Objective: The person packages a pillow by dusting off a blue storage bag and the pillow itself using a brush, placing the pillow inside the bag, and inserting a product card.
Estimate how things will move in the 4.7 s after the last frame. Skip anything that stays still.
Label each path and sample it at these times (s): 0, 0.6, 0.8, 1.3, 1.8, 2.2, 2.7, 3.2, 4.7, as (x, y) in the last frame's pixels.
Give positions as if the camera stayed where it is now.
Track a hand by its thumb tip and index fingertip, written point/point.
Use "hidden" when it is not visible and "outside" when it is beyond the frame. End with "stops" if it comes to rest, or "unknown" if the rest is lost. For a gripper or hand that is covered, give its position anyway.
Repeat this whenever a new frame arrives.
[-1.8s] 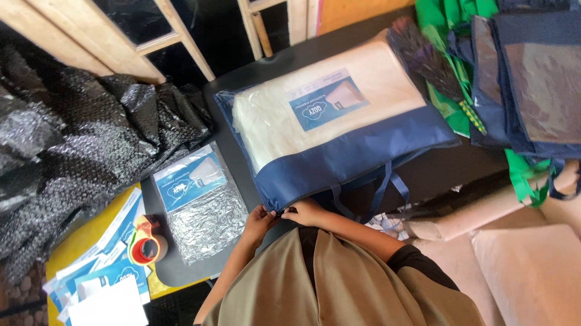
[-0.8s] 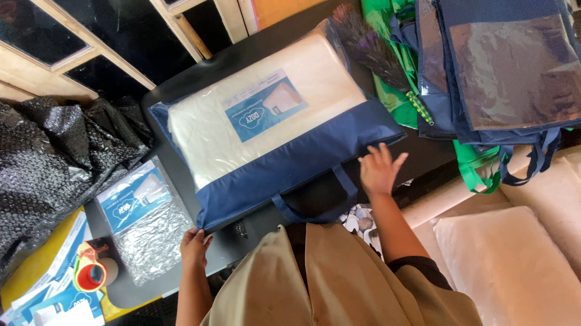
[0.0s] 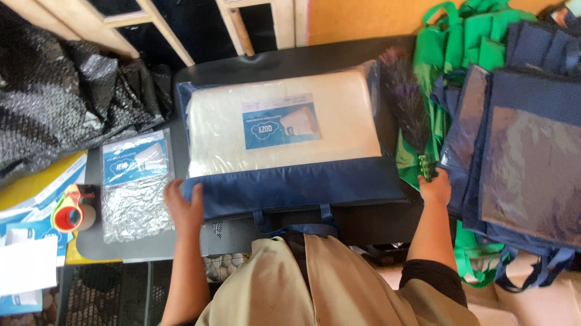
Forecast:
feather duster with green handle: (410, 110) (259, 161) (258, 133) (243, 160) (235, 160) (250, 148) (308, 102) (340, 91) (375, 125)
left hand: (199, 187)/(183, 181) (239, 176)/(205, 163) (237, 178)/(206, 163) (237, 179)/(209, 167) (236, 180)/(215, 170) (234, 179)/(208, 164) stops
right hand: (419, 176)/(438, 168) (339, 164)/(331, 153) (322, 142)/(321, 136) (311, 148)/(308, 143) (299, 150)/(297, 146) (329, 149)/(327, 151) (374, 148)/(370, 141) (380, 148)/(378, 137) (430, 175)/(425, 169)

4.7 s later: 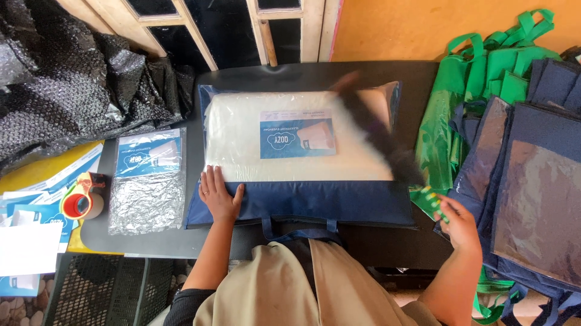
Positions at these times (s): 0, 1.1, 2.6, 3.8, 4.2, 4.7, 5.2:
feather duster with green handle: (389, 147) (426, 153) (424, 143) (302, 112) (270, 133) (262, 147) (307, 154)
left hand: (242, 184)/(217, 167) (226, 205)/(203, 203) (222, 196)/(197, 181) (258, 202)/(244, 181) stops
right hand: (440, 203)/(435, 196) (387, 201)/(398, 196) (423, 193)/(440, 185) (331, 158)/(331, 146) (329, 168)/(326, 160) (326, 176)/(322, 167) (376, 183)/(372, 173)

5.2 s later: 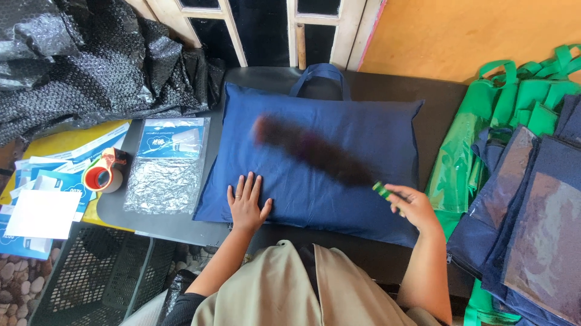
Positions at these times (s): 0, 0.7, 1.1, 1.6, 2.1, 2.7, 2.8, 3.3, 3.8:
feather duster with green handle: (327, 158) (370, 131) (324, 176) (354, 196) (392, 159) (389, 153) (352, 186) (526, 176) (521, 195)
left hand: (271, 199)/(261, 178) (272, 199)/(261, 177) (271, 200)/(261, 181) (270, 198)/(260, 177) (270, 198)/(259, 177) (270, 198)/(259, 177) (270, 198)/(259, 178) (269, 199)/(258, 177) (236, 185)/(221, 180)
right hand: (393, 196)/(390, 186) (402, 189)/(404, 180) (395, 209)/(392, 199) (431, 237)/(425, 225) (446, 233)/(444, 223) (446, 228)/(446, 218) (434, 237)/(429, 226) (498, 233)/(502, 224) (406, 212)/(412, 212)

